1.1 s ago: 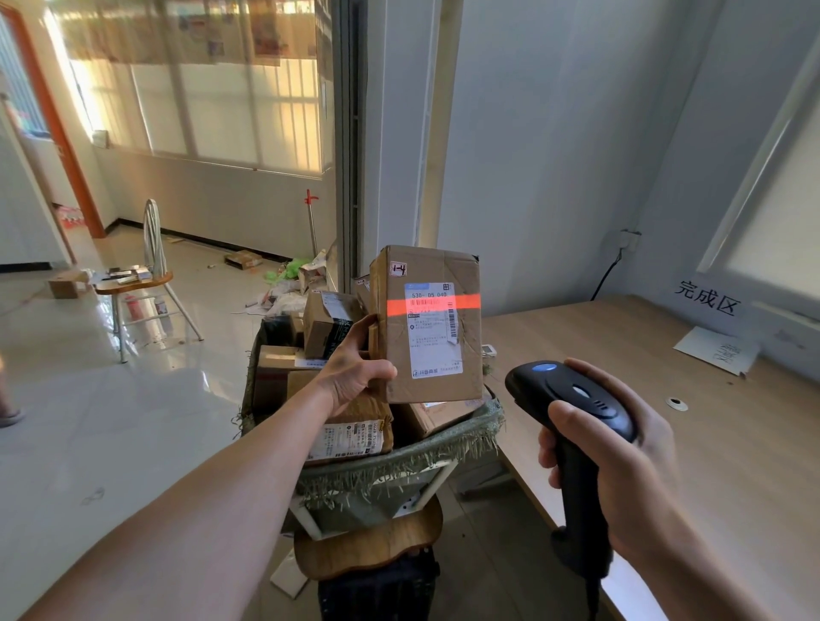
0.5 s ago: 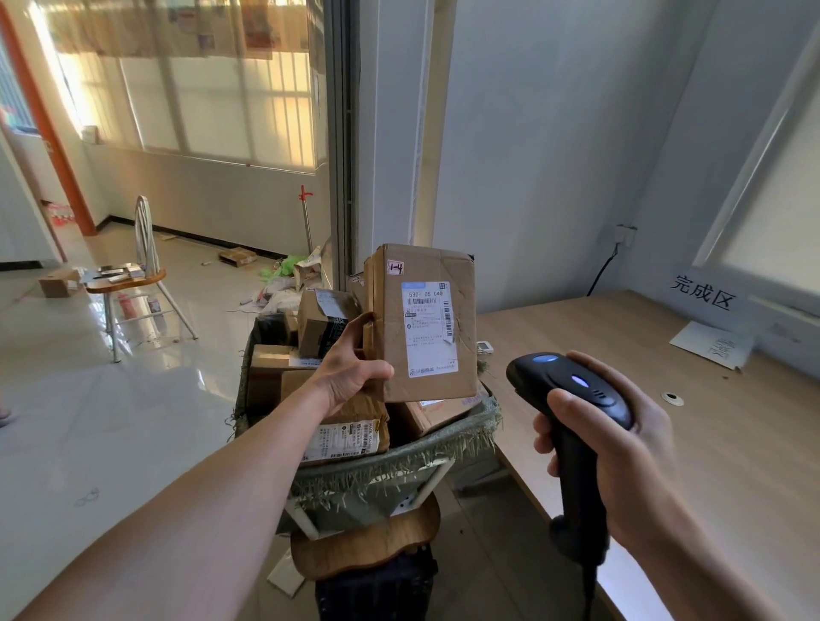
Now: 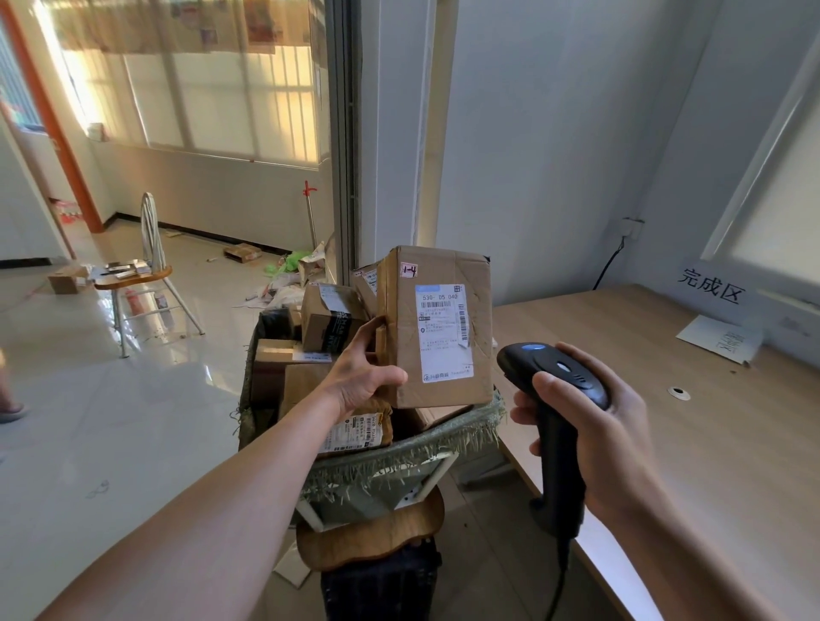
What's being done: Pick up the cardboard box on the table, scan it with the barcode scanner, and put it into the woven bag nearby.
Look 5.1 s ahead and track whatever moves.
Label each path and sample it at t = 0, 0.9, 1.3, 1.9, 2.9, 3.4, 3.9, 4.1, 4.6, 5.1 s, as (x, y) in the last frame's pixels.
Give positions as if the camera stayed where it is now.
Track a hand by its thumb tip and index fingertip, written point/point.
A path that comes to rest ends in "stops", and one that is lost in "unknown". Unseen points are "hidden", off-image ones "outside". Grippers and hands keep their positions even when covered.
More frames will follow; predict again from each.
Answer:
brown cardboard box with white shipping label: (436, 328) (344, 354) (327, 354) (326, 363) (342, 361) (341, 354) (322, 347) (322, 347) (322, 347) hidden
black handheld barcode scanner: (559, 416) (500, 428) (496, 429) (484, 424) (494, 434) (501, 434) (627, 487) (800, 573) outside hidden
left hand: (411, 373)/(394, 320) (302, 345)/(300, 362) (288, 330)/(287, 351) (274, 318)/(269, 338) (287, 327)/(270, 339) (272, 302)/(239, 300) (404, 325)/(384, 302) (504, 360)/(482, 334) outside outside
right hand: (530, 381)/(549, 338) (473, 389)/(492, 349) (472, 393)/(487, 356) (461, 391)/(474, 359) (470, 407)/(482, 377) (480, 408)/(490, 379) (601, 445)/(617, 402) (766, 512)/(791, 470) outside outside

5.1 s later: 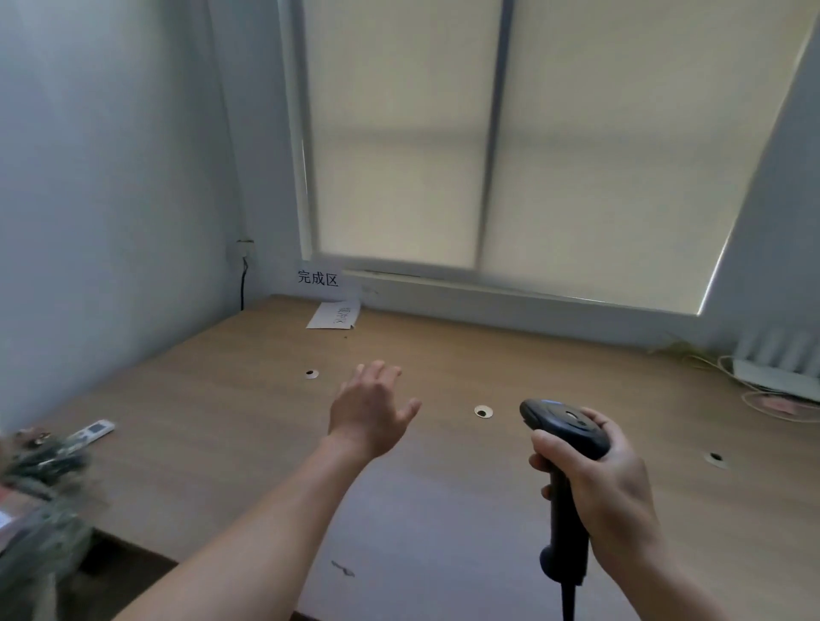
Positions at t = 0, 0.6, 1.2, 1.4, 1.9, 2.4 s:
black handheld barcode scanner: (566, 471) (524, 469) (501, 490) (496, 499) (488, 523) (486, 525)
left hand: (416, 395)/(397, 366) (428, 417)/(418, 390) (429, 461)/(421, 436) (431, 472)/(422, 448) (433, 504)/(421, 481) (431, 506)/(419, 480)
right hand: (531, 436)/(561, 407) (496, 438)/(536, 423) (485, 480)/(506, 461) (479, 488)/(501, 471) (473, 505)/(499, 497) (469, 507)/(507, 501)

